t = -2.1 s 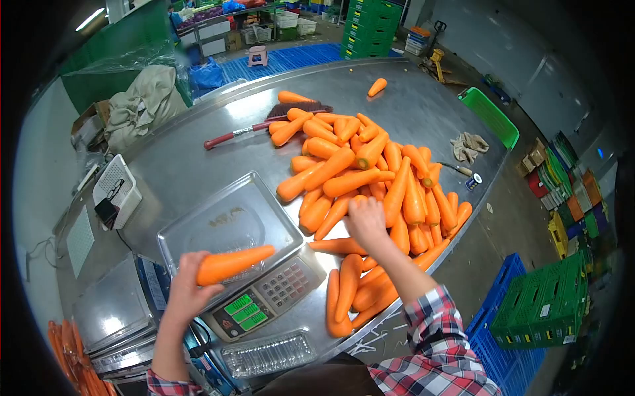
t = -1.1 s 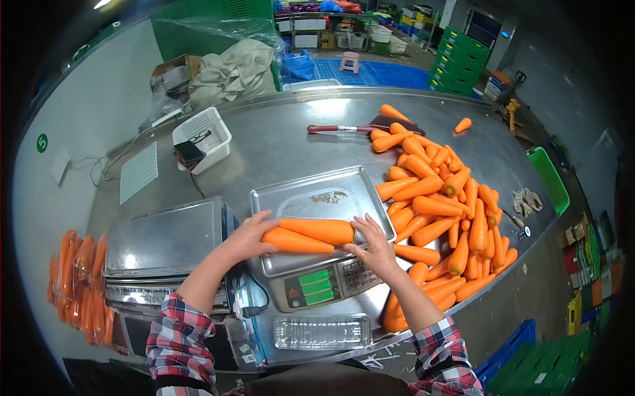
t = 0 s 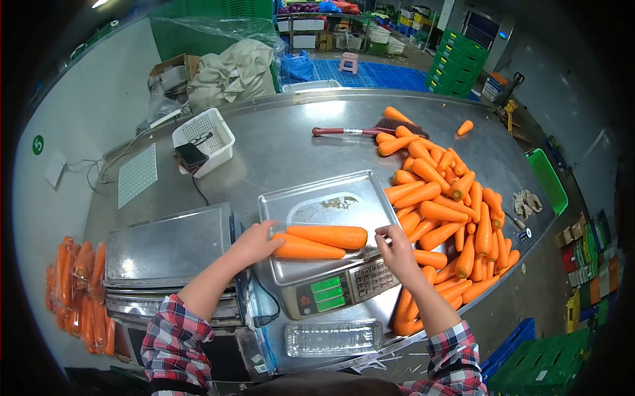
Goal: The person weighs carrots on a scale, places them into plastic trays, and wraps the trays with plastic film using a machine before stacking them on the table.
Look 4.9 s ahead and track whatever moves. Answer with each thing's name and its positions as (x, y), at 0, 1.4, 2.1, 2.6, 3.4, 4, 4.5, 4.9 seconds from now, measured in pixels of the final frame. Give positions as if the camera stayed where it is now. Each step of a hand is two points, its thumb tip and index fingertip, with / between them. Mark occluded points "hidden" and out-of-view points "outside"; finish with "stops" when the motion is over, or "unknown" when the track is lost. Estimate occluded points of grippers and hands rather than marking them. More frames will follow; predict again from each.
orange carrot: (306, 249) (125, 275) (125, 275) (129, 273) (154, 354) (157, 389) (162, 383) (130, 355)
orange carrot: (329, 236) (329, 236) (329, 236) (190, 251) (207, 336) (208, 383) (183, 361) (118, 338)
clear plastic tray: (319, 244) (129, 269) (129, 269) (133, 266) (160, 348) (163, 385) (163, 373) (123, 345)
left hand: (283, 242)/(272, 223) (110, 284)/(109, 277) (81, 281)/(81, 291) (118, 250)/(118, 248) (128, 341)/(135, 351) (128, 384)/(133, 376) (123, 372)/(139, 372) (116, 375)/(120, 364)
right hand: (376, 241)/(378, 236) (167, 284)/(175, 283) (154, 296)/(160, 308) (163, 243)/(168, 244) (191, 339)/(196, 342) (150, 379)/(156, 379) (152, 346)/(157, 359) (109, 362)/(113, 359)

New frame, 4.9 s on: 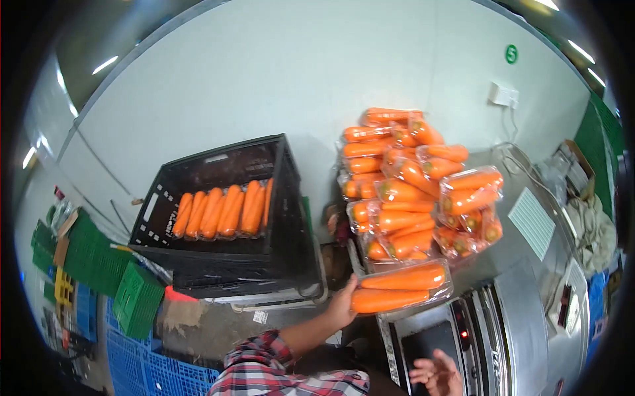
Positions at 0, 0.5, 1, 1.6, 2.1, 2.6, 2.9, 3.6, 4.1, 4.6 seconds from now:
orange carrot: (389, 299) (407, 283) stops
orange carrot: (405, 278) (401, 305) stops
left hand: (349, 278)/(369, 285) (360, 267)/(364, 265) outside/(486, 390) unknown
right hand: (452, 374)/(436, 350) outside outside unknown

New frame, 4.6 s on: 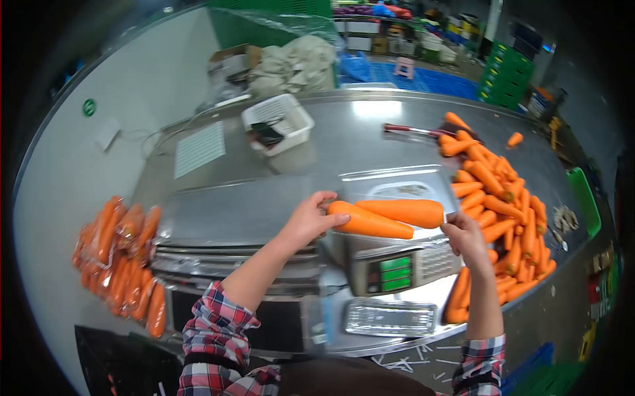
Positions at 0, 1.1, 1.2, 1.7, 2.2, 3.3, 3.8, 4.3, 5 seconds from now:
orange carrot: (367, 222) (171, 235) (171, 235) (205, 233) (184, 281) (180, 360) hidden hidden hidden
orange carrot: (403, 212) (192, 223) (192, 223) (228, 218) (207, 270) (198, 346) hidden hidden hidden
clear plastic tray: (385, 218) (177, 231) (177, 231) (213, 227) (192, 276) (187, 349) hidden hidden hidden
clear plastic tray: (390, 319) (390, 319) (390, 319) (390, 319) (390, 319) (390, 319) (390, 319) (390, 321) (407, 316)
left hand: (342, 218)/(332, 201) (152, 250)/(154, 256) (134, 236)/(135, 245) (174, 208)/(175, 210) (151, 260)/(153, 272) (158, 338)/(179, 337) (126, 309)/(131, 305) (179, 295)/(188, 294) (391, 334)/(402, 322)
right hand: (439, 225)/(438, 225) (249, 259)/(257, 269) (248, 240)/(251, 252) (242, 208)/(248, 212) (234, 265)/(237, 274) (204, 329)/(198, 335) (190, 312)/(187, 311) (403, 344)/(404, 336) (436, 330)/(444, 320)

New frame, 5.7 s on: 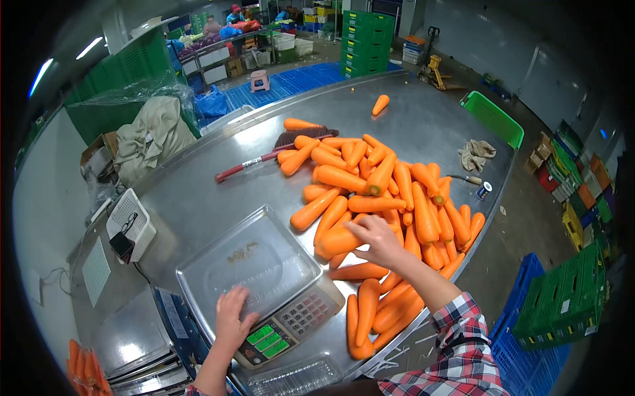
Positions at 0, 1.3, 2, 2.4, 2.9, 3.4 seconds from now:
orange carrot: (345, 240) (252, 288) (255, 303) (239, 316) (117, 360) (113, 365)
orange carrot: hidden (357, 196) (261, 280) (247, 295) (114, 346) (112, 353)
clear plastic tray: (266, 285) (256, 295) (257, 294) (242, 309) (117, 354) (113, 361)
left hand: (260, 317)/(245, 291) (241, 312)/(224, 292) (230, 315)/(218, 303) (209, 330)/(201, 313) (103, 365)/(100, 353) (114, 393)/(111, 393)
right hand: (355, 252)/(344, 228) (352, 192)/(356, 169) (297, 263)/(299, 254) (299, 287)/(294, 273) (137, 348)/(134, 334) (152, 382)/(157, 383)

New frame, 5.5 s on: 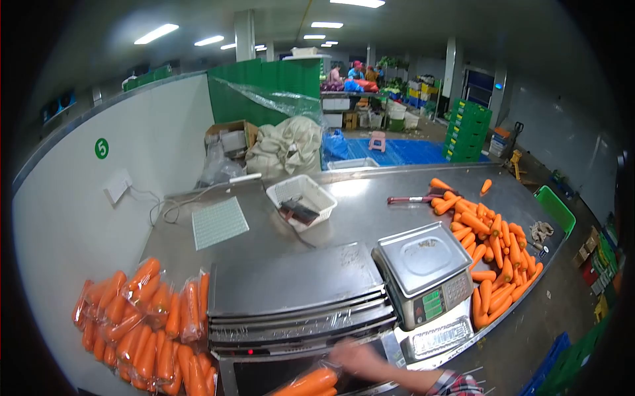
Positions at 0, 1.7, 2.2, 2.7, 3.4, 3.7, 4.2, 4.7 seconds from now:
orange carrot: (488, 271) (488, 271) (488, 271) (482, 274) (445, 256) (443, 262) (443, 262) (437, 266)
orange carrot: (496, 224) (496, 224) (496, 224) (496, 224) (496, 224) (496, 221) (494, 227) (447, 254)
clear plastic tray: (440, 338) (441, 338) (452, 326) (444, 263) stops

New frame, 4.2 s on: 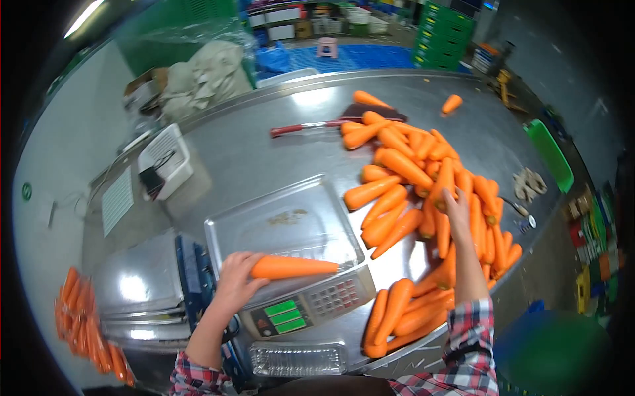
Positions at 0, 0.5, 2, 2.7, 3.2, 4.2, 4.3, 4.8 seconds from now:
orange carrot: (292, 267) (277, 273) (157, 306) (111, 303) stops
orange carrot: (443, 184) (301, 253) (168, 288) (116, 288) stops
clear plastic tray: (300, 266) (288, 265) (161, 300) (112, 298) stops
left hand: (266, 283)/(260, 255) (251, 284)/(242, 262) (129, 308)/(133, 291) (103, 330)/(100, 330) (93, 306)/(92, 297) (100, 327)/(96, 329) (100, 328)/(96, 329) (77, 321)/(81, 330)
right hand: (437, 194)/(449, 186) (337, 268)/(319, 250) (202, 304)/(206, 290) (149, 329)/(156, 333) (129, 315)/(132, 310) (148, 331)/(156, 335) (146, 331)/(154, 334) (120, 329)/(125, 340)

